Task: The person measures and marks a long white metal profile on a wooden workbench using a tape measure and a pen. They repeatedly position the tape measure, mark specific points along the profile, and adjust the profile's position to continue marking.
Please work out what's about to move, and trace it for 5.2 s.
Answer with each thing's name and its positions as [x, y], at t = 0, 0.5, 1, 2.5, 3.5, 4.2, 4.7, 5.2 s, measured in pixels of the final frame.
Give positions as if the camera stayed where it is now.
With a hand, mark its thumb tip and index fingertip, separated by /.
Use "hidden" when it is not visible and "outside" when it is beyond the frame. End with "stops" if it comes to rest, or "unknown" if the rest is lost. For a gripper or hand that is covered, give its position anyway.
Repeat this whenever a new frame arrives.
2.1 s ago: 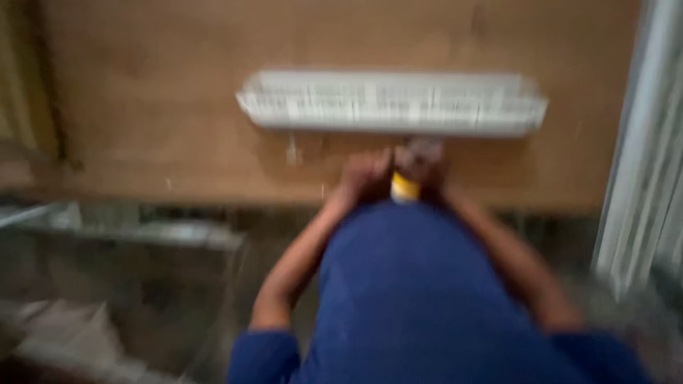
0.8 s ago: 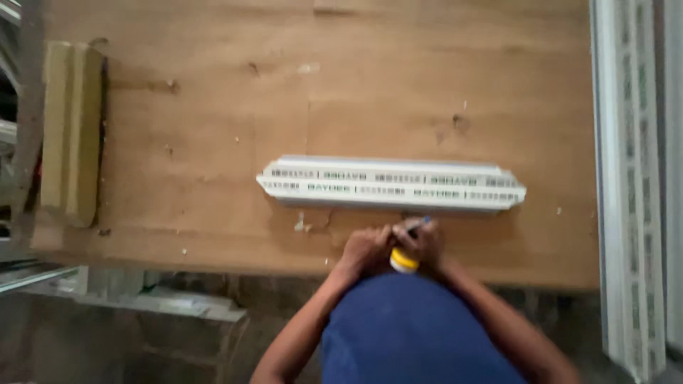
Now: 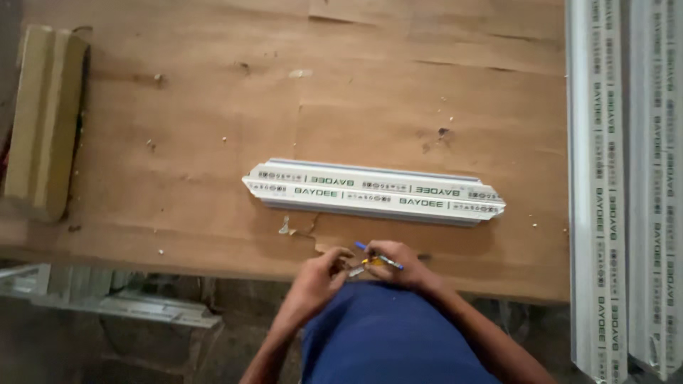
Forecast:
yellow and white tape measure: [372, 262] [419, 216] [386, 183] [440, 199] [425, 190] [411, 176] [413, 165] [411, 161]
blue marker pen: [380, 256] [424, 211] [389, 179] [446, 189] [432, 186] [419, 172] [421, 161] [419, 159]
blue pen cap: [362, 246] [415, 200] hidden [452, 172] [434, 166] [419, 152] [421, 141] [420, 137]
left hand: [349, 271]/[352, 253] [293, 199]/[285, 186] [266, 174]/[264, 170] [368, 210]/[367, 190] [396, 204]/[404, 178] [262, 167]/[257, 162] [265, 158]/[260, 152] [256, 147]/[256, 149]
right hand: [366, 267]/[369, 254] [399, 217]/[416, 214] [371, 181]/[386, 176] [430, 192]/[442, 190] [419, 194]/[431, 192] [404, 179]/[418, 177] [406, 168]/[420, 167] [404, 164]/[418, 162]

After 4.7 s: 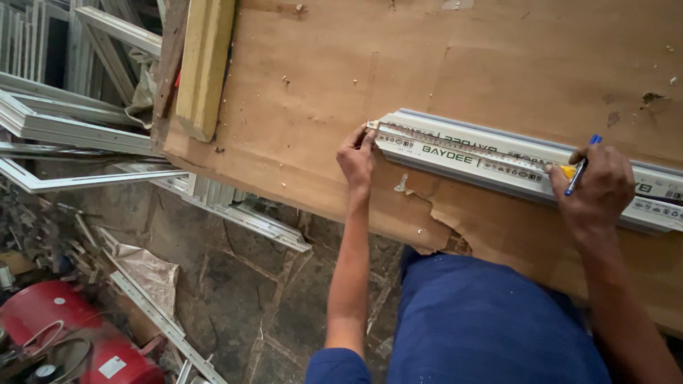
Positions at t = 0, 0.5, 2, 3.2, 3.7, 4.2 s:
yellow and white tape measure: [569, 171] [568, 166] [610, 184] [619, 228] [632, 239] [637, 245]
blue marker pen: [582, 166] [580, 163] [626, 177] [601, 136] outside [568, 257]
blue pen cap: [594, 141] [595, 135] [651, 149] [584, 128] [594, 120] hidden
left hand: [372, 131]/[368, 123] [365, 118]/[364, 118] [577, 222]/[584, 190] [571, 253]/[581, 223] [583, 261]/[589, 234] [586, 272]/[596, 239]
right hand: [553, 171]/[578, 175] [554, 165]/[577, 167] [598, 177]/[620, 175] [586, 137]/[600, 136] outside [540, 255]/[554, 233]

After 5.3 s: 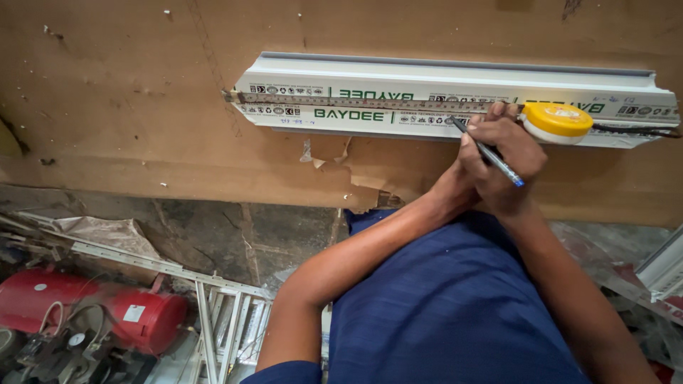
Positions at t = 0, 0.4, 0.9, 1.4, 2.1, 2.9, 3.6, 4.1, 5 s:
yellow and white tape measure: [556, 122] [557, 124] [558, 123] [559, 123] [557, 124] [553, 99] [415, 150] [438, 166] [360, 93]
blue marker pen: [488, 153] [486, 154] [486, 151] [487, 151] [485, 151] [560, 145] [467, 205] [568, 183] [682, 142]
left hand: [494, 153]/[509, 120] [494, 150]/[512, 125] [497, 149]/[512, 120] [493, 141]/[510, 115] [488, 158]/[510, 129] [521, 144]/[521, 109] [417, 140]/[423, 126] [445, 173]/[437, 136] [377, 91]/[357, 96]
right hand: [470, 133]/[475, 131] [468, 136]/[473, 133] [468, 135]/[474, 132] [470, 134]/[475, 132] [469, 135]/[472, 133] [535, 132]/[544, 129] [434, 197]/[453, 191] [525, 147]/[552, 151] [655, 93]/[669, 88]

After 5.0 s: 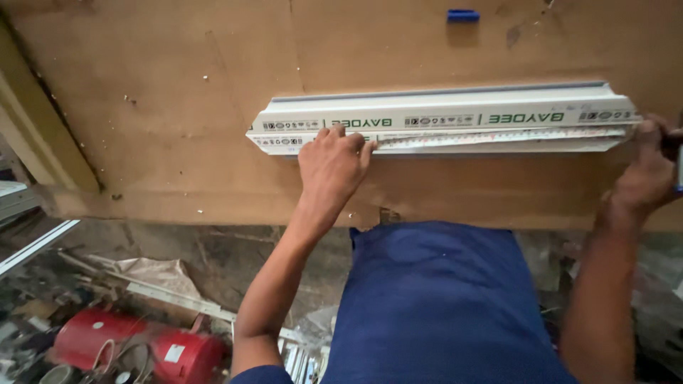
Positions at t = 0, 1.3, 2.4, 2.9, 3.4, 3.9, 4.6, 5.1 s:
blue marker pen: [680, 169] [669, 155] [656, 189] [655, 183] [502, 125] stops
left hand: [375, 145]/[360, 149] [373, 136]/[353, 132] [375, 135]/[359, 131] [373, 135]/[358, 133] [376, 134]/[361, 126] [375, 133]/[360, 127] [375, 134]/[360, 131] [375, 134]/[358, 133]
right hand: [641, 126]/[654, 120] [642, 128]/[662, 129] [635, 141]/[638, 131] [629, 142]/[641, 134] [483, 152]/[493, 124] [490, 145]/[495, 122] [480, 146]/[493, 119] [483, 143]/[491, 117]

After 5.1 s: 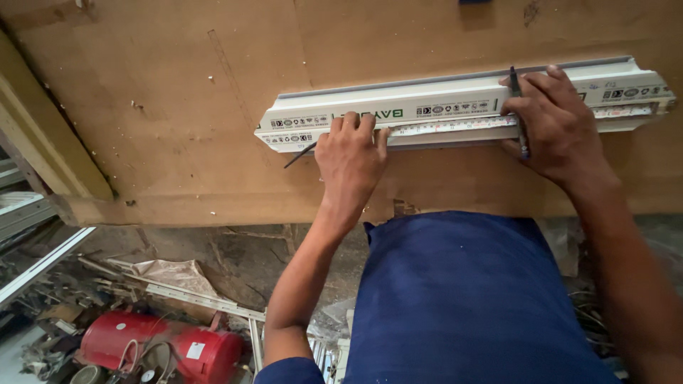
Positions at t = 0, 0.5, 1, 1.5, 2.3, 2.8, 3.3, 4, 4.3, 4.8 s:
yellow and white tape measure: [378, 135] [376, 134] [377, 136] [374, 136] [408, 177] [402, 178] [388, 181] stops
blue marker pen: [519, 113] [518, 113] [520, 113] [516, 109] [527, 175] [519, 160] [511, 156] [514, 157] [516, 159] [521, 156]
short white BAYDEE profile: [457, 108] [457, 108] [457, 108] [457, 108] [457, 108] [457, 108] [440, 81] [426, 77] stops
left hand: [387, 130]/[370, 129] [386, 128]/[370, 125] [388, 130]/[372, 129] [389, 131]/[377, 128] [413, 179]/[411, 163] [407, 173]/[403, 156] [260, 91]/[237, 82] [263, 95]/[246, 86] stops
right hand: [500, 132]/[509, 105] [502, 136]/[510, 106] [503, 139]/[512, 108] [498, 133]/[507, 101] [505, 174]/[517, 168] [504, 157]/[512, 151] [501, 150]/[506, 145] [501, 157]/[507, 148] [503, 156]/[509, 148] [512, 160]/[511, 154]

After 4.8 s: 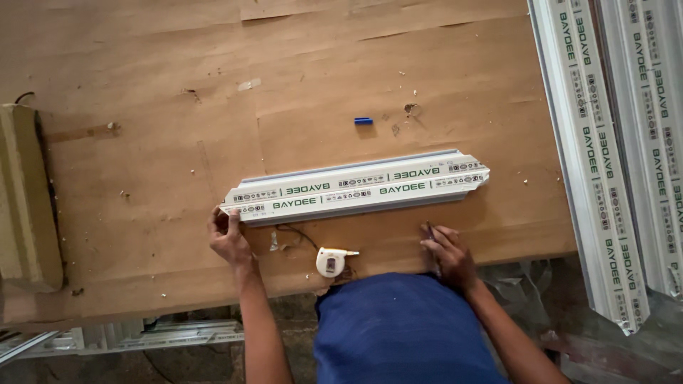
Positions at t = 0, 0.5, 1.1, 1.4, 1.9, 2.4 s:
blue marker pen: [433, 245] [505, 191] [506, 191] [507, 188] [503, 187] [499, 178]
right hand: [429, 250]/[426, 244] [494, 178]/[499, 174] [491, 180]/[500, 175] [491, 182]/[502, 175] [484, 173]/[496, 171] [481, 167]/[493, 164]

